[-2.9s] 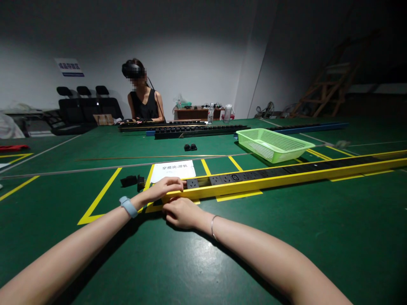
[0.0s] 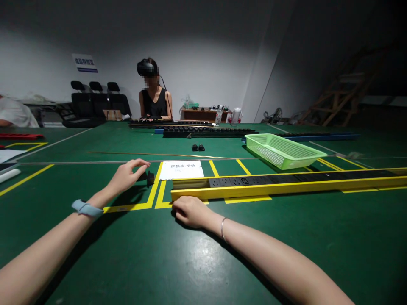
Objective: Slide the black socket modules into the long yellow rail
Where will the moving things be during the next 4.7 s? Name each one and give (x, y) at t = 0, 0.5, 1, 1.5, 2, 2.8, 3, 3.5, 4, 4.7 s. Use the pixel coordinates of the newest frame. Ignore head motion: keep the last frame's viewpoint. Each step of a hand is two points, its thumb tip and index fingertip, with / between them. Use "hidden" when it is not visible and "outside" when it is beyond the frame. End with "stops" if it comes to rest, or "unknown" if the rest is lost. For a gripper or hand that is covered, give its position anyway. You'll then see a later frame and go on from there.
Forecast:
black socket module with white outline: (141, 176) (141, 179) (142, 177) (141, 179) (137, 178) (151, 180) (154, 182) (159, 181) (162, 183) (162, 186)
left hand: (147, 168)/(150, 168) (147, 179)/(146, 170) (146, 182)/(146, 170) (144, 181)/(143, 173) (142, 179)/(140, 173) (154, 179)/(155, 171) (158, 182)/(158, 172) (165, 187)/(160, 171) (167, 189)/(162, 177) (169, 192)/(167, 179)

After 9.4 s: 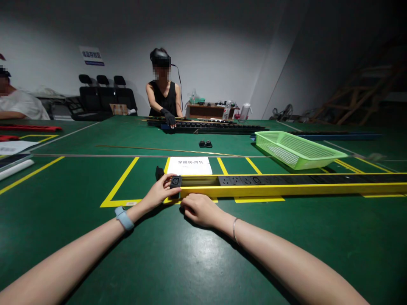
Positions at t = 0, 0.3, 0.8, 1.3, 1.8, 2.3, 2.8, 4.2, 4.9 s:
black socket module with white outline: (176, 181) (177, 181) (179, 181) (179, 181) (178, 181) (179, 181) (179, 181) (183, 181) (187, 181)
left hand: (180, 189)/(177, 177) (180, 190)/(178, 177) (181, 189)/(179, 177) (180, 189)/(176, 179) (180, 189)/(171, 180) (180, 189)/(177, 181) (180, 189)/(179, 181) (181, 189)/(183, 181) (183, 189)/(187, 182)

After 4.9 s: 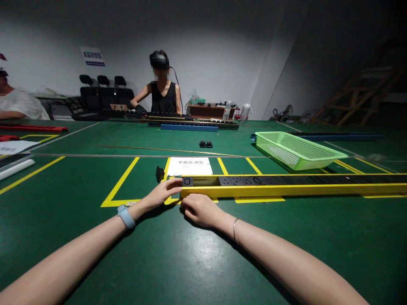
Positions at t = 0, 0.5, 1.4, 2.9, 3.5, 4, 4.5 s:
black socket module with white outline: (188, 181) (191, 181) (196, 182) (213, 181) stops
left hand: (183, 189)/(187, 182) (183, 188)/(190, 183) (187, 182)/(194, 181) (205, 178)/(212, 181) (206, 176)/(213, 181) (205, 176)/(212, 179) (207, 178)/(212, 182)

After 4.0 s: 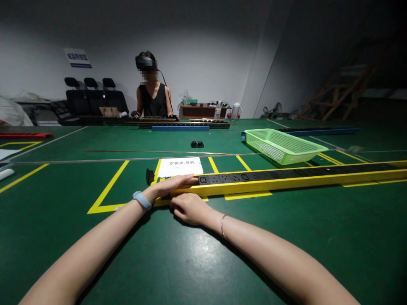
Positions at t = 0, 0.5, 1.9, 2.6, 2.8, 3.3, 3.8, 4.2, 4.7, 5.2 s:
left hand: (193, 176)/(201, 178) (195, 177)/(201, 181) (157, 181)/(152, 165) (157, 180)/(151, 165) (157, 180)/(151, 168) (158, 182)/(152, 168) (157, 180)/(152, 166) (158, 181)/(154, 166) stops
right hand: (175, 211)/(173, 210) (175, 211)/(174, 210) (176, 211)/(173, 210) (176, 210)/(174, 210) (176, 210)/(174, 210) (177, 211)/(174, 210) (176, 210)/(173, 211) (176, 211)/(173, 211) (176, 211)/(173, 210) (190, 190)/(185, 186)

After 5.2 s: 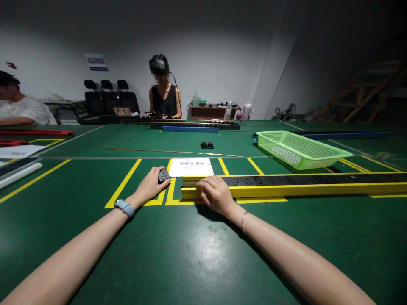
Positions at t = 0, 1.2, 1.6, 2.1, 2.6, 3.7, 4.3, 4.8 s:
right hand: (202, 191)/(197, 187) (209, 187)/(208, 188) (210, 185)/(212, 190) (210, 184)/(214, 190) (212, 185)/(205, 177) (192, 220)/(179, 213) (191, 218)/(178, 213) (191, 216)/(177, 210)

